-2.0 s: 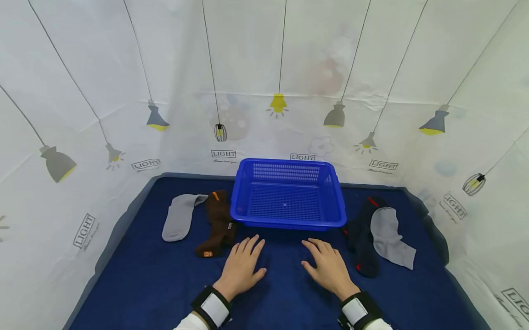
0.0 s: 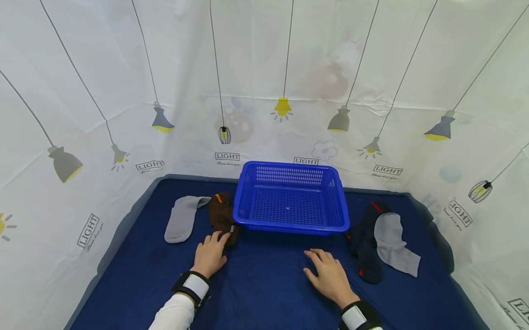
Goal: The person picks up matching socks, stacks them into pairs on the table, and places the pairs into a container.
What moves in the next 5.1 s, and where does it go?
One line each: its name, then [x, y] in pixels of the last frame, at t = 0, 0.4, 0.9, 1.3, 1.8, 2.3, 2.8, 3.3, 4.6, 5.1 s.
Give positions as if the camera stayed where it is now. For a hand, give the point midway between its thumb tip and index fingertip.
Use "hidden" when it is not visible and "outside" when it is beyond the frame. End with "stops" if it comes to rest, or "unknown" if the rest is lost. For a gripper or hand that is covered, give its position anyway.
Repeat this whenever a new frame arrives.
brown sock with orange marks: [227, 235] [228, 234] [227, 234] [228, 237] [241, 247] [253, 251] [274, 256] [296, 256] [289, 258] [275, 266]
left hand: [230, 240] [229, 238] [224, 235] [225, 239] [237, 248] [252, 251] [271, 248] [292, 243] [278, 252] [263, 260]

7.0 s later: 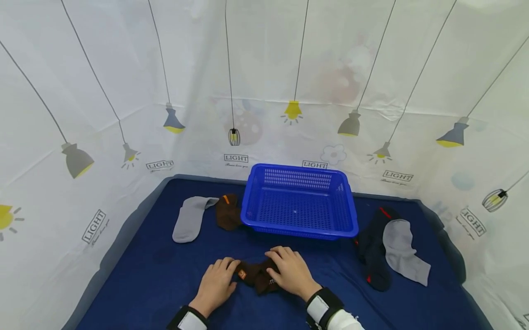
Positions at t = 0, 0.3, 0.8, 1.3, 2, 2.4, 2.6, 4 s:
brown sock with orange marks: [261, 277] [257, 277] [268, 273] [275, 269] [277, 267] [245, 255] [240, 255] [275, 272]
left hand: [241, 267] [237, 267] [237, 268] [235, 268] [233, 267] [231, 263] [230, 261] [262, 265]
right hand: [267, 256] [258, 258] [246, 266] [247, 270] [247, 258] [240, 249] [239, 246] [285, 252]

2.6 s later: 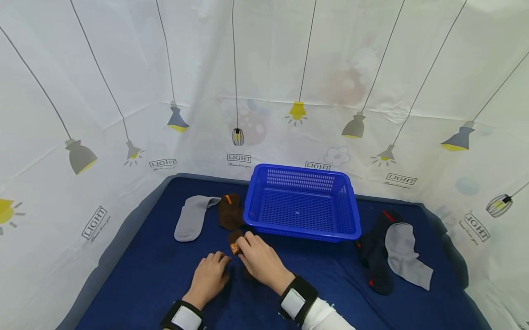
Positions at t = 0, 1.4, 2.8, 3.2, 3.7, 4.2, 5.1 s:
brown sock with orange marks: [242, 255] [277, 272] [286, 274] [287, 274] [286, 273] [288, 273] [292, 274]
left hand: [232, 261] [264, 266] [258, 261] [259, 260] [267, 264] stops
right hand: [241, 247] [287, 253] [315, 260] [316, 260] [300, 258] [311, 258] [326, 264]

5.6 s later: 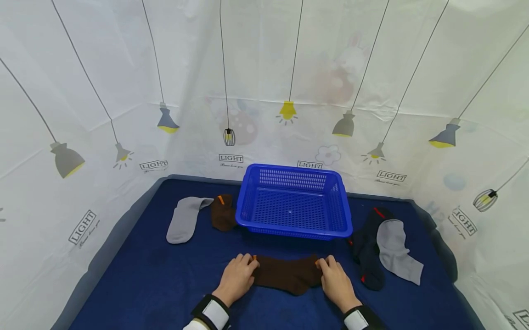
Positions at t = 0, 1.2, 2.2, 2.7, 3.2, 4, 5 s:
left hand: [257, 265] [260, 265] [256, 257] [242, 238] [237, 223] [240, 218] [234, 217]
right hand: [319, 265] [298, 264] stops

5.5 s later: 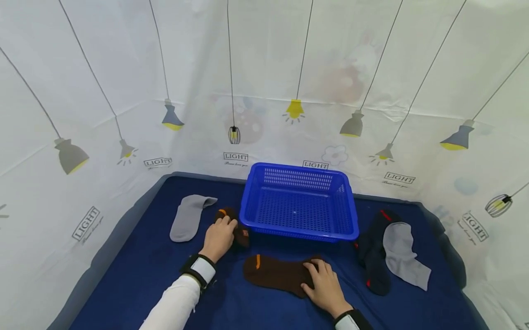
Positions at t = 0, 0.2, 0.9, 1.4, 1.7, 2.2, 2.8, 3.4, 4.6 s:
brown sock with orange marks: [234, 226] [237, 231] [235, 241] [243, 249] [251, 254] [266, 262] [278, 265] [289, 269] [280, 270]
left hand: [236, 226] [238, 230] [235, 234] [244, 244] [252, 249] [266, 256] [280, 261] [293, 262] [254, 251]

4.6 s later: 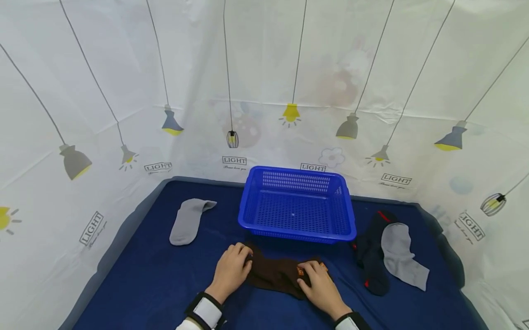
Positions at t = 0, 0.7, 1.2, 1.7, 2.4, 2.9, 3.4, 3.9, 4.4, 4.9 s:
brown sock with orange marks: [277, 270] [282, 271] [284, 271] stops
left hand: [253, 253] [256, 254] [264, 255] [264, 256] [259, 256] [254, 259] [257, 263] [261, 260] [263, 259] [252, 262]
right hand: [297, 267] [292, 271] [291, 273] [292, 276] [298, 273] [309, 268] [314, 265] [315, 266] [315, 263] [316, 268]

